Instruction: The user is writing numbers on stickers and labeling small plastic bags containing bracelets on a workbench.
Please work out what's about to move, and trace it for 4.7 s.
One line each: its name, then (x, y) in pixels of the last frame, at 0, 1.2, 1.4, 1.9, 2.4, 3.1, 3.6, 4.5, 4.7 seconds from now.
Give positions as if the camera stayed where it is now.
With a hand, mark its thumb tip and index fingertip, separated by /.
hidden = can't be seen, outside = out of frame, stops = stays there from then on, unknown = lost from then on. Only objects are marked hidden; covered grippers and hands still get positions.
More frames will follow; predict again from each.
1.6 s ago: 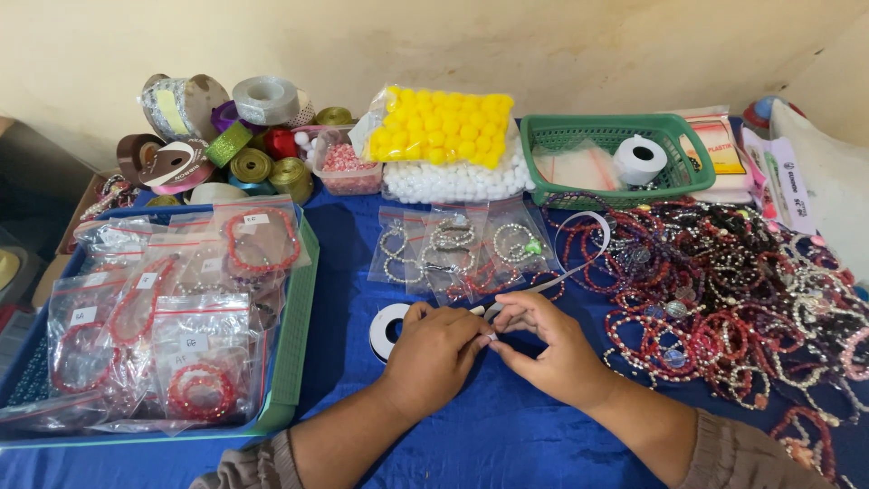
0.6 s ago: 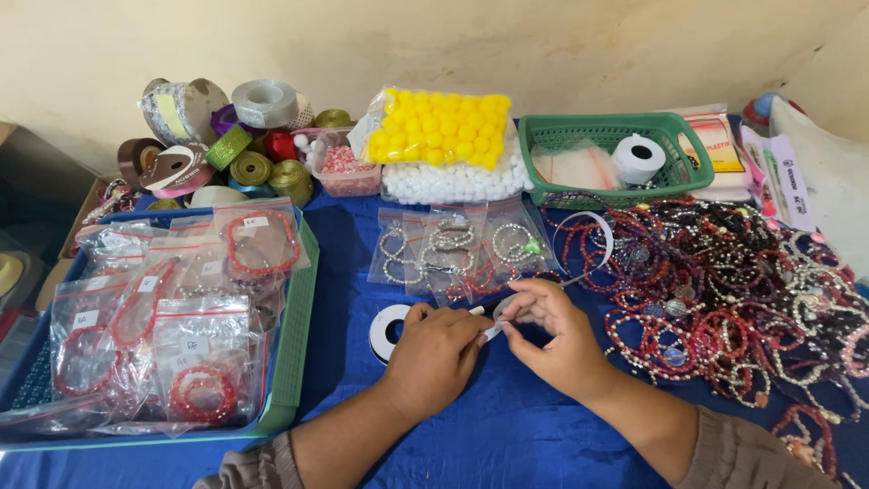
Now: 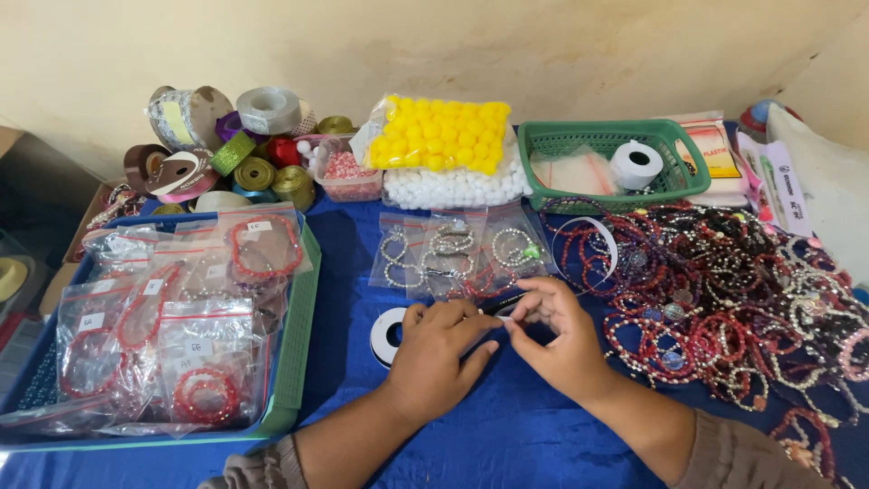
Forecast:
zip bag of silver and black bracelets: (451, 251) (451, 251) (456, 250) (459, 244) (470, 236) (474, 318) (475, 325) (482, 323) (482, 322)
small white numbered sticker: (505, 319) (497, 248) (489, 247) (492, 247) (502, 244) (488, 309) (478, 315) stops
left hand: (493, 352)/(496, 325) (458, 252)/(440, 225) (470, 257)/(426, 245) (463, 260)/(435, 237) (475, 231)/(468, 225) (460, 301)/(486, 297) (461, 306)/(486, 293) (480, 321)/(490, 293) (487, 326)/(494, 295)
right hand: (508, 326)/(520, 283) (512, 250)/(524, 217) (502, 249)/(515, 219) (505, 251)/(518, 221) (519, 247)/(534, 210) (507, 313)/(510, 268) (492, 319)/(493, 275) (490, 322)/(494, 280) (487, 324)/(493, 278)

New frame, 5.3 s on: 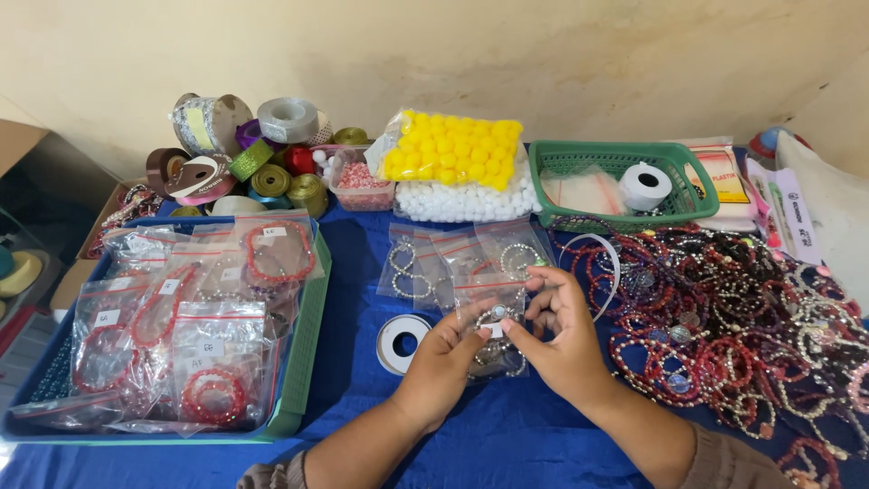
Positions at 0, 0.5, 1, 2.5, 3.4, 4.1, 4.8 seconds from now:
black marker with white cap: (516, 350) (516, 350) (516, 350) (516, 350) (516, 350) (513, 301) (561, 329)
zip bag of silver and black bracelets: (492, 330) (488, 324) (490, 315) (241, 262) (221, 293) stops
small white numbered sticker: (493, 330) (489, 326) (489, 314) hidden (214, 278) stops
left hand: (489, 331)/(500, 304) (472, 325)/(488, 310) (478, 334)/(459, 288) (188, 255)/(159, 218) (491, 356)/(490, 333) (490, 348)/(484, 347) (491, 347)/(488, 346)
right hand: (504, 327)/(532, 271) (507, 328)/(511, 297) (516, 322)/(531, 319) (272, 282)/(266, 267) (534, 319)/(534, 305) (538, 314)/(534, 298) (523, 329)/(526, 315)

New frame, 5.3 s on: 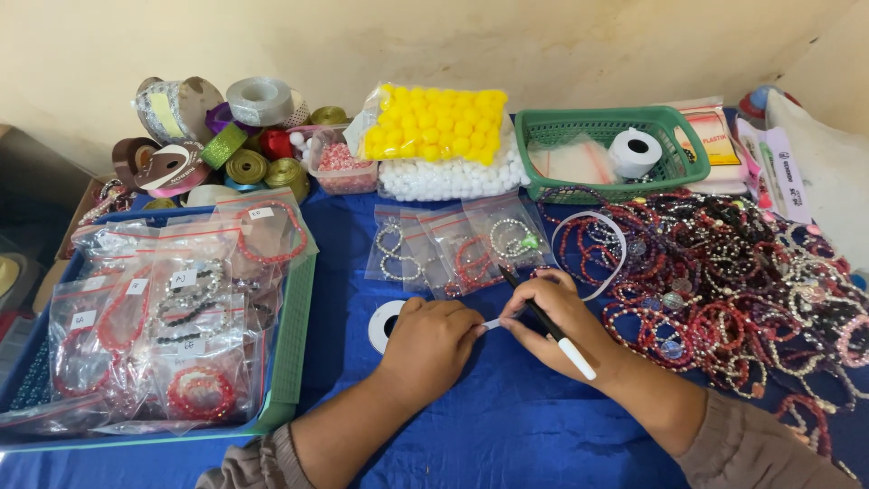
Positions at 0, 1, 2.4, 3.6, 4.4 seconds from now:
black marker with white cap: (547, 322) (560, 287) (561, 297) (489, 278) (491, 293)
right hand: (505, 326)/(510, 314) (523, 287)/(504, 273) (510, 301)/(513, 304) (530, 285)/(530, 268) (500, 327)/(500, 313)

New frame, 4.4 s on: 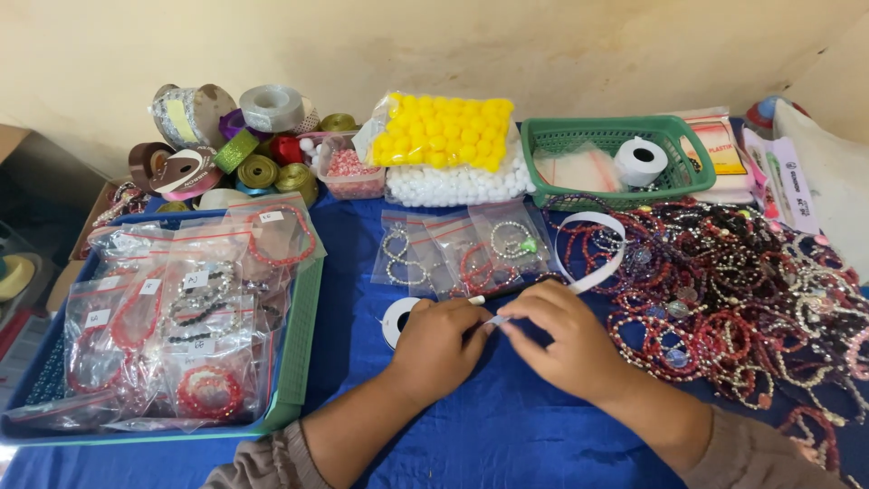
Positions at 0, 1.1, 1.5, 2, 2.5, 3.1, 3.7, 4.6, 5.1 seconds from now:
small white numbered sticker: (497, 321) (497, 319) (498, 317) (498, 321) (499, 317) (503, 310) (503, 306) (537, 227) (538, 226)
left hand: (491, 329)/(488, 327) (485, 330)/(496, 317) (488, 328)/(495, 317) (490, 328)/(495, 319) (487, 331)/(496, 315) (504, 336)/(496, 314) (500, 320)/(500, 299) (514, 260)/(479, 213) (498, 249)/(493, 221)
right hand: (505, 328)/(506, 314) (496, 331)/(503, 286) (503, 324)/(503, 285) (495, 338)/(499, 292) (509, 318)/(507, 300) (509, 328)/(509, 310) (516, 312)/(518, 293) (545, 242)/(549, 229) (549, 240)/(550, 227)

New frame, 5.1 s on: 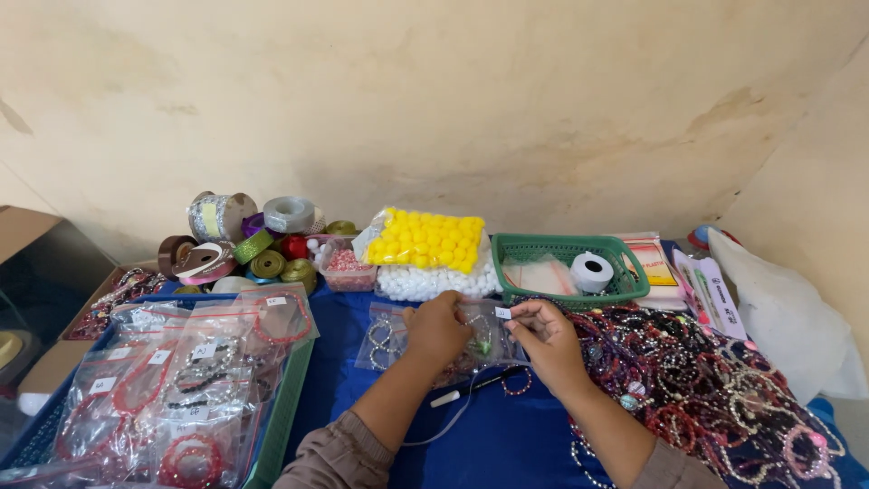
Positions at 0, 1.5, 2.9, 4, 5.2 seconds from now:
zip bag of pearl bracelet with green charm: (481, 337) (446, 386) (445, 393) (440, 378) (448, 376)
small white numbered sticker: (502, 312) (463, 380) (447, 380) (448, 384) (451, 374)
left hand: (469, 331)/(466, 307) (434, 395)/(417, 350) (442, 392)/(451, 354) (436, 390)/(435, 352) (451, 381)/(455, 356)
right hand: (511, 325)/(512, 314) (474, 386)/(474, 369) (460, 391)/(463, 368) (452, 395)/(455, 371) (459, 378)/(477, 361)

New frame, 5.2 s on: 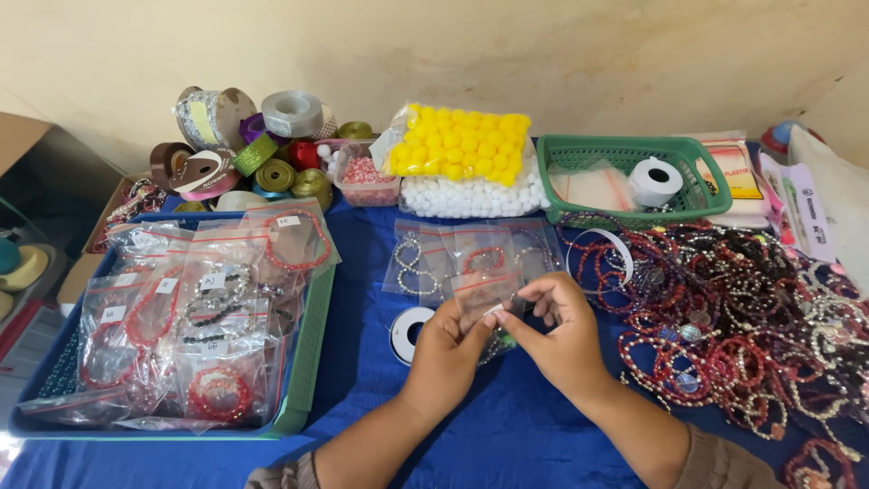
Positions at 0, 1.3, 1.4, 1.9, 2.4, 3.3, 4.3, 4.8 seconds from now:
black marker with white cap: hidden hidden hidden hidden hidden hidden (481, 338) (502, 320)
zip bag of pearl bracelet with green charm: (490, 314) (502, 310) (501, 310) (495, 309) (466, 298) (221, 269) (217, 283) (217, 283)
small white numbered sticker: (494, 311) (498, 309) (496, 310) (490, 307) (465, 282) (216, 237) (215, 256) (215, 256)
left hand: (494, 320)/(499, 290) (491, 323)/(489, 297) (491, 324)/(491, 304) (482, 316)/(485, 308) (440, 326)/(406, 245) (176, 254)/(172, 227) (464, 322)/(465, 282) (484, 350)/(481, 321)
right hand: (503, 315)/(524, 296) (510, 315)/(529, 271) (510, 314)/(527, 271) (504, 324)/(510, 294) (494, 305)/(494, 292) (263, 256)/(252, 232) (509, 300)/(500, 287) (531, 327)/(521, 305)

